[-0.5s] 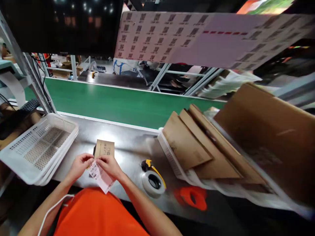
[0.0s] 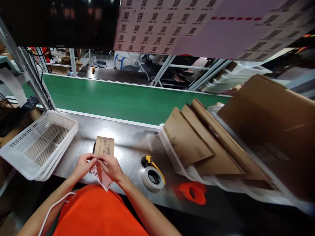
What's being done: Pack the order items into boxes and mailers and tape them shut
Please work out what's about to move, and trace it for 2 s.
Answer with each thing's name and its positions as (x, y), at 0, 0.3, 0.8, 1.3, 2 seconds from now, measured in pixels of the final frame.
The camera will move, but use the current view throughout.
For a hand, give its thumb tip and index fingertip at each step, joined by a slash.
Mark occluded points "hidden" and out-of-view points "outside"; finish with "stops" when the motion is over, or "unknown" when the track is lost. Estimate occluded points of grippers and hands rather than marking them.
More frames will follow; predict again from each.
white shipping label: (102, 175) (101, 176) (100, 170) (104, 161) (106, 154)
right hand: (98, 160)/(95, 160) (97, 162)/(95, 164) (98, 162)/(97, 163) (114, 155)/(113, 157) (102, 154)/(100, 146)

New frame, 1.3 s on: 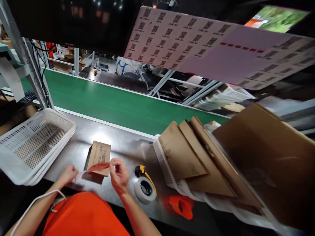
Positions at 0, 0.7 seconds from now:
white shipping label: (99, 168) (101, 159)
left hand: (80, 172)/(75, 174) (84, 179)/(86, 180)
right hand: (110, 162)/(109, 164) (97, 159)/(95, 150)

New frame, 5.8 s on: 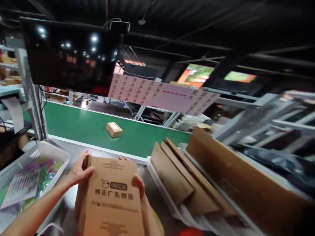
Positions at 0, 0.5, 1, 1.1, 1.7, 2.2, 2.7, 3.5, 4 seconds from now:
yellow tape dispenser: hidden (150, 216) (150, 216) (150, 216) (150, 216) (150, 216) (144, 226) (112, 196) (112, 194)
printed cardboard box: (112, 199) (98, 191) (102, 201) (102, 187) (101, 193) (98, 194) (104, 199) (101, 201) (103, 205)
left hand: (92, 167)/(90, 155) (84, 167)/(87, 165) (92, 163)/(93, 161) (93, 163)/(95, 157) (86, 188)/(90, 178) (85, 193)/(92, 181) (87, 196)/(94, 183) (91, 186)/(94, 184) (90, 180)/(90, 187)
right hand: (133, 171)/(122, 157) (116, 174)/(107, 178) (124, 179)/(117, 170) (119, 181)/(117, 167) (105, 201)/(111, 183) (104, 211)/(109, 188) (151, 227)/(151, 219) (127, 207)/(112, 191) (121, 211)/(111, 193)

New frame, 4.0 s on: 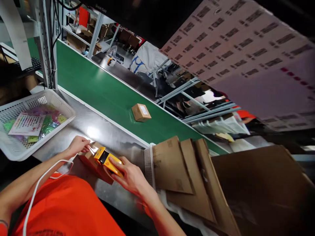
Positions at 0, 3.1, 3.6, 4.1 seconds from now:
yellow tape dispenser: (109, 161) hidden (126, 172) (126, 172)
printed cardboard box: (97, 164) hidden (88, 159) (82, 154)

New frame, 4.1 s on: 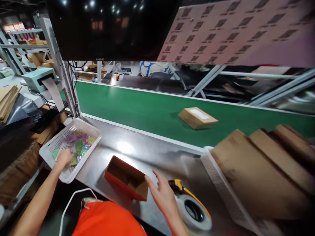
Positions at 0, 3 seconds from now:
left hand: (70, 155)/(70, 153) (74, 150)/(73, 138)
right hand: (146, 175)/(150, 171) (74, 144)/(76, 138)

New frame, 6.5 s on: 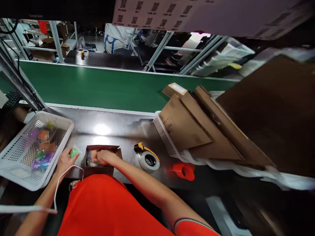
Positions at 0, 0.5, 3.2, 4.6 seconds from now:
printed cardboard box: (102, 159) (110, 159) (100, 158) (102, 157)
bunch of purple and orange bead bags: (43, 148) (43, 148) (120, 158) (103, 157)
left hand: (76, 153)/(74, 149) (104, 157)/(105, 150) (104, 172)/(114, 153) (98, 160)/(99, 159)

